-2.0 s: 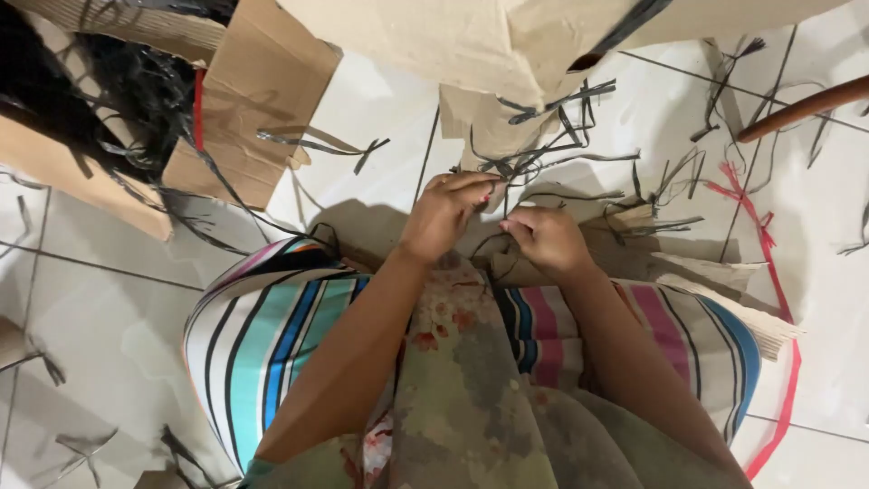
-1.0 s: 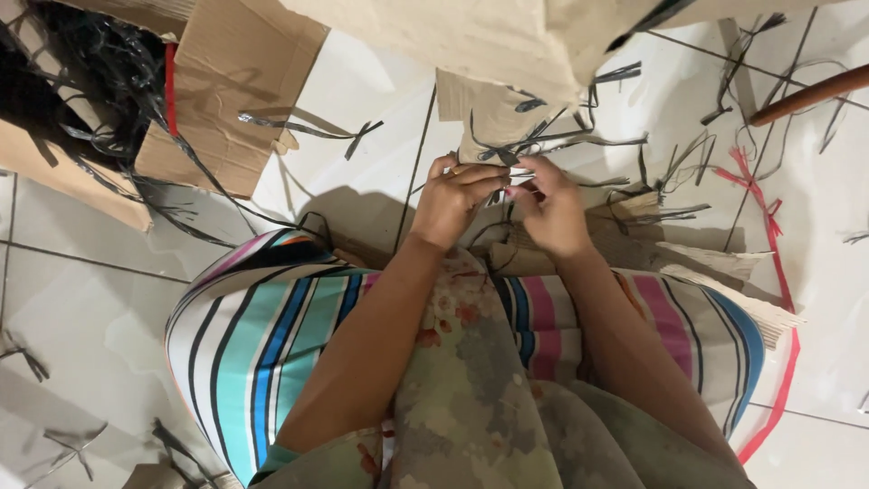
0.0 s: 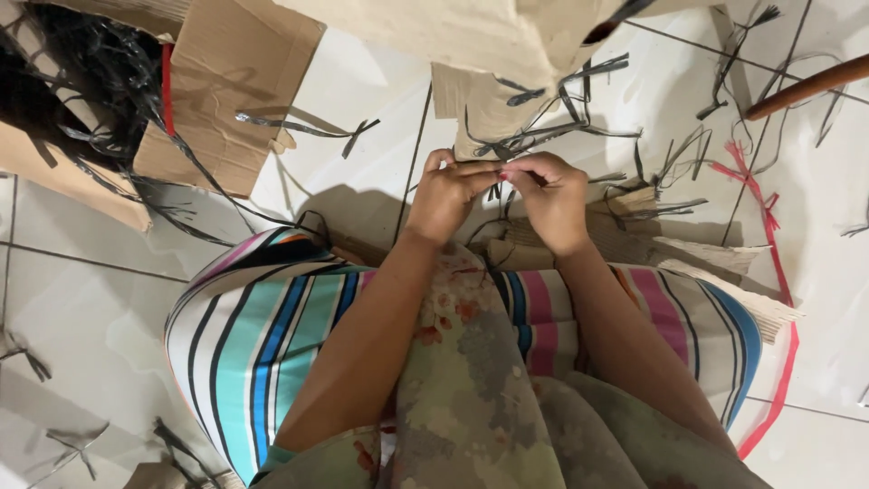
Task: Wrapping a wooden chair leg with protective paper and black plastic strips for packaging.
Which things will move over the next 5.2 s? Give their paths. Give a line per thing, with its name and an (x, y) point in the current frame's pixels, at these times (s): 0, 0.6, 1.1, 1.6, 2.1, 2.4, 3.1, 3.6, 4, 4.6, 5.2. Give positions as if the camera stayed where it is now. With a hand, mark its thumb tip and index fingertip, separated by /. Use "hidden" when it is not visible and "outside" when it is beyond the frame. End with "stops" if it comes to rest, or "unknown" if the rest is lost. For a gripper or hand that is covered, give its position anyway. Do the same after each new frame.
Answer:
black plastic strip: (500, 175) (499, 176) (491, 172) (484, 169) (476, 176) (484, 187) (469, 176) (473, 171) (477, 175) (475, 170) (470, 174)
left hand: (487, 177)/(500, 180) (486, 177)/(502, 181) (482, 177)/(493, 170) (478, 177)/(487, 171) (470, 204)/(466, 176) (489, 204)/(496, 201) (439, 169)/(448, 171) (439, 158)/(452, 167) (452, 161)/(465, 160) (439, 155)/(451, 157) (464, 178)/(462, 175)
right hand: (504, 169)/(503, 169) (506, 177)/(510, 166) (499, 174)/(491, 178) (508, 179)/(488, 173) (503, 190)/(496, 188) (506, 194)/(489, 192) (490, 180)/(483, 185) (497, 178)/(490, 186) (487, 186)/(488, 199) (500, 185)/(475, 179) (504, 186)/(475, 180)

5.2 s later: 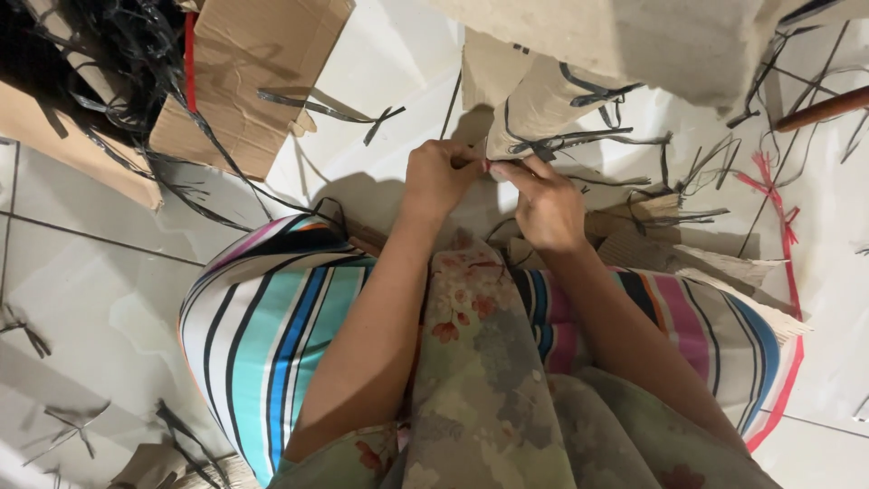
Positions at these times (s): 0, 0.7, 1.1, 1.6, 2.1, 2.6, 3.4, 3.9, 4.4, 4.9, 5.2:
left hand: (479, 167)/(478, 164) (496, 162)/(483, 164) (492, 171)/(483, 169) (494, 176)/(491, 172) (495, 169)/(483, 164) (490, 172)/(481, 167) (490, 173)/(478, 175) (486, 177)/(475, 173) stops
right hand: (522, 178)/(493, 170) (495, 193)/(501, 178) (484, 188)/(488, 181) (490, 188)/(498, 174) (493, 181)/(491, 174) (493, 189)/(497, 177) (492, 182)/(497, 172) (498, 180)/(496, 170) (500, 176)/(497, 175) (498, 184)/(496, 181) (492, 188)/(493, 188)

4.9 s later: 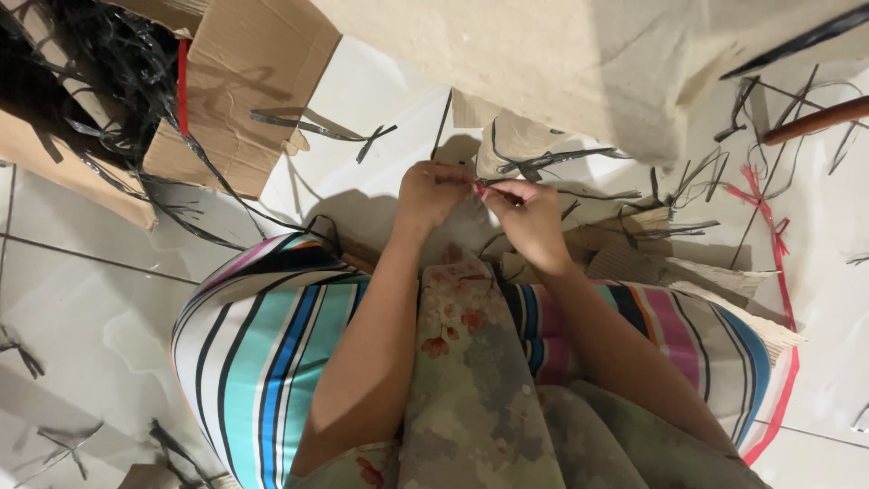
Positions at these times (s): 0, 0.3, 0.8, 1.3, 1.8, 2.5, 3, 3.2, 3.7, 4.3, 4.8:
right hand: (487, 196)/(485, 193) (481, 199)/(482, 199) (476, 205)/(477, 204) (480, 205)/(485, 197) (486, 197)/(485, 189) (481, 191)/(486, 181) (484, 191)/(483, 185) (485, 192)/(483, 184) (482, 188)/(485, 185) (483, 188)/(503, 192) (486, 191)/(511, 194)

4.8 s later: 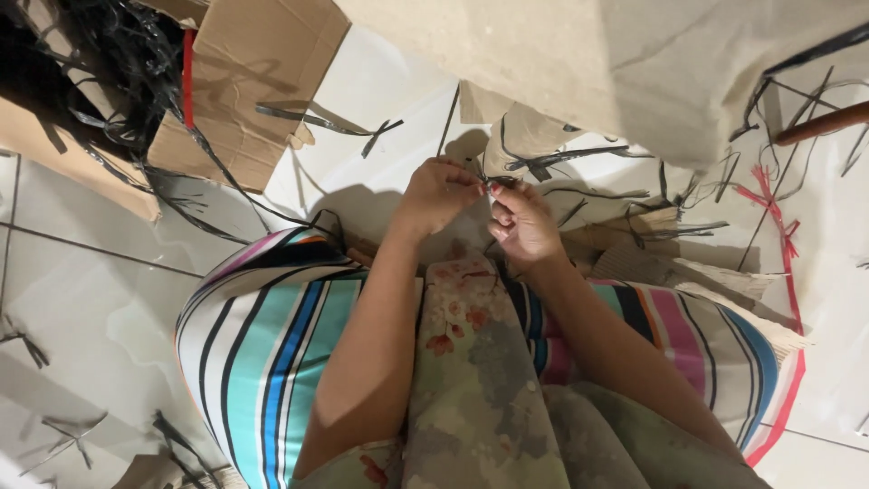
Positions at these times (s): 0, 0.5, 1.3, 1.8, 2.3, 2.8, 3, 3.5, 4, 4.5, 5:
right hand: (492, 188)/(518, 192) (490, 196)/(490, 189) (528, 193)/(530, 190) (515, 188)/(515, 180) (510, 185)/(518, 186) (512, 191)/(505, 182) (529, 185)/(506, 182) (510, 181)/(497, 188) (503, 203)/(492, 223) (505, 192)/(508, 193) (490, 181)/(495, 184)

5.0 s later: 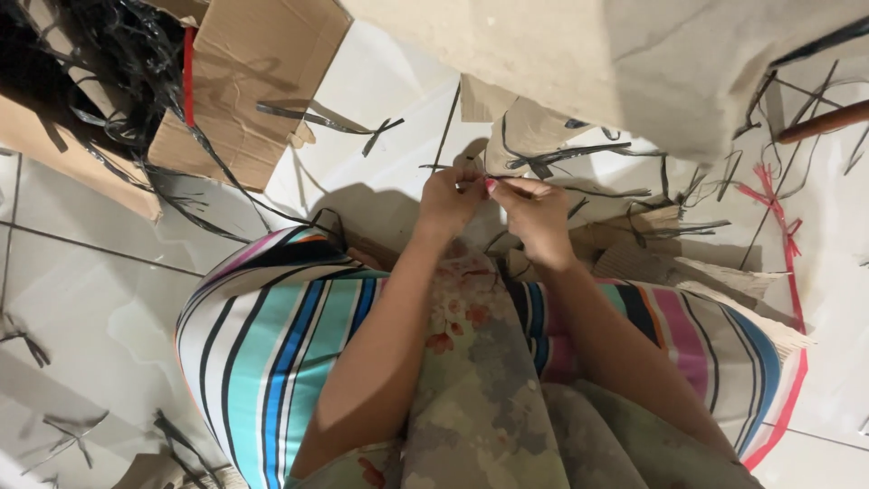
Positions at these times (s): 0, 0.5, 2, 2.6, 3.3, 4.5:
left hand: (475, 184)/(477, 182) (482, 185)/(484, 185) (480, 176)/(464, 183) (477, 180)/(461, 192) (481, 193)/(468, 192) (482, 192)/(470, 191)

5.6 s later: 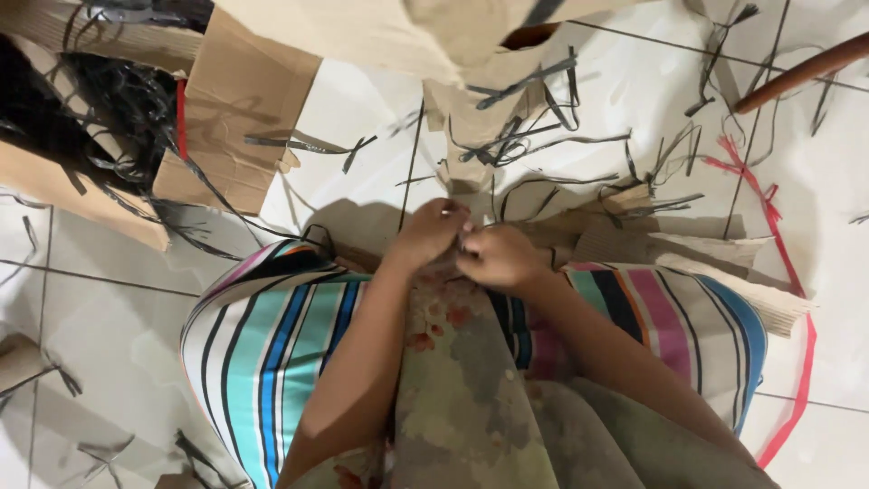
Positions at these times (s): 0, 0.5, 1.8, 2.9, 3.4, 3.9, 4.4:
black plastic strip: (462, 224) (515, 216) (540, 182) (512, 150) (494, 161) (489, 173) (484, 185)
left hand: (466, 216)/(461, 212) (440, 230)/(394, 185) (402, 182)/(413, 181) (383, 163)/(376, 150) (440, 178)/(437, 159) (430, 177)/(437, 180) (469, 176)/(464, 172)
right hand: (459, 265)/(485, 262) (522, 209)/(519, 205) (569, 188)/(563, 184) (523, 141)/(522, 146) (517, 154)/(507, 152) (510, 159)/(507, 152) (494, 208)/(493, 200)

